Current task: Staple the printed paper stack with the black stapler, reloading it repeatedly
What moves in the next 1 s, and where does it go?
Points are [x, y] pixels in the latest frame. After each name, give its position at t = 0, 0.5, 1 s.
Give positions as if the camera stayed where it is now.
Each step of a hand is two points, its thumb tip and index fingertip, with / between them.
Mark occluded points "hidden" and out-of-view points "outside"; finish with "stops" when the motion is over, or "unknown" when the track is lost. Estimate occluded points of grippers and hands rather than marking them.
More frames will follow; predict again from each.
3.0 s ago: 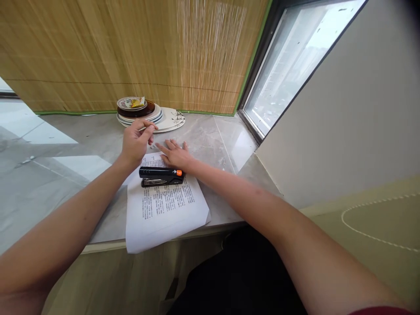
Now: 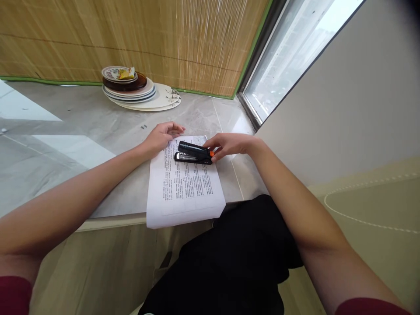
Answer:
black stapler with orange button: [194, 153] [195, 153] [192, 132]
left hand: [174, 142]/[182, 133] [173, 133]/[177, 127] [164, 110]/[180, 123]
right hand: [213, 162]/[202, 159] [201, 157]/[193, 146] [194, 138]/[183, 132]

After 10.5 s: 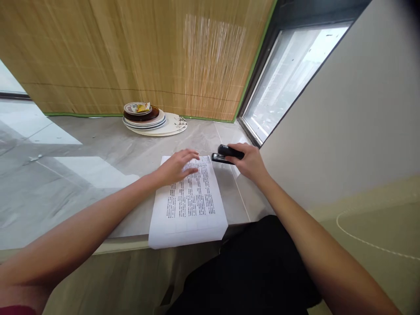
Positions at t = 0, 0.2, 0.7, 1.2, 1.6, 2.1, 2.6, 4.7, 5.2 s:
black stapler with orange button: [228, 154] [227, 160] [221, 162] [217, 163] [216, 163] [212, 165] [192, 165] [210, 174] [210, 174]
printed paper stack: [188, 199] [188, 202] [185, 204] [212, 214] stops
left hand: [197, 169]/[198, 162] [199, 182]/[204, 170] [198, 187]/[212, 175] [198, 188]/[211, 175] [198, 187]/[211, 175] [198, 188]/[210, 176] [173, 146]/[178, 148] unknown
right hand: [224, 159]/[221, 149] [226, 164]/[222, 156] [218, 165]/[212, 160] [216, 165]/[209, 162] [216, 165]/[208, 160] [216, 166]/[209, 164] [195, 167]/[192, 164] [215, 163]/[208, 158] [222, 161]/[214, 155]

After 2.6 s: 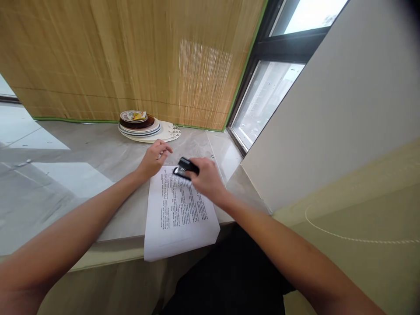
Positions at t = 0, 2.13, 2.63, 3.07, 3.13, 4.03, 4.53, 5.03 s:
black stapler with orange button: [187, 169] [203, 178] [203, 178] [203, 178] [203, 178] [191, 176] stops
right hand: [189, 171]/[187, 168] [207, 168]/[201, 163] [214, 166]/[206, 161] [214, 167]/[207, 162] [214, 165]/[208, 161] [194, 187]/[193, 174] [203, 182]/[198, 177] [201, 179]/[198, 175]

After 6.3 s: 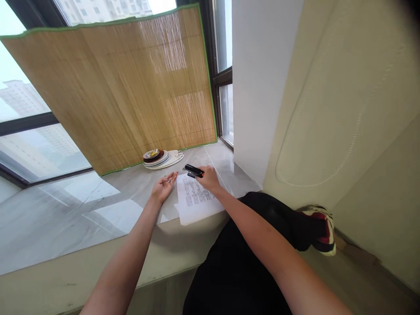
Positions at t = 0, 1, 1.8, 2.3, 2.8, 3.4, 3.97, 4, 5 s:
black stapler with orange button: [194, 171] [192, 182] stops
left hand: [170, 180]/[173, 171] [169, 175]/[173, 171] [170, 182]/[174, 179] [169, 172]/[172, 172] [184, 180]/[181, 178] [183, 178]/[183, 177] [180, 176]/[180, 179] [180, 176]/[180, 179] [180, 176]/[179, 175]
right hand: [197, 177]/[193, 172] [189, 173]/[187, 173] [216, 172]/[213, 167] [197, 168]/[197, 169] [195, 185]/[193, 179] stops

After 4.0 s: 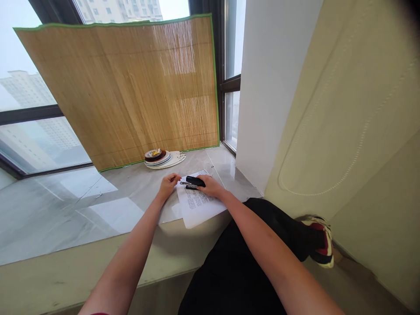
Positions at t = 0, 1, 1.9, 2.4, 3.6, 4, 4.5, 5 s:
black stapler with orange button: [195, 183] [195, 183] [196, 182] [200, 179] [217, 174] [216, 177] stops
printed paper stack: [199, 199] [199, 199] [199, 199] [199, 199] [196, 202] [194, 203] [190, 205] [194, 211]
left hand: [182, 177]/[182, 180] [182, 177]/[181, 176] [188, 185]/[188, 184] [187, 183]/[187, 179] [188, 187]/[189, 184] [188, 188]/[192, 185] [186, 191]/[196, 189] [188, 194]/[206, 187]
right hand: [197, 188]/[194, 182] [198, 188]/[194, 181] [199, 185]/[195, 178] [202, 182]/[198, 175] [219, 178]/[216, 170] [219, 179]/[214, 174] [220, 181]/[214, 176] [218, 181]/[210, 176]

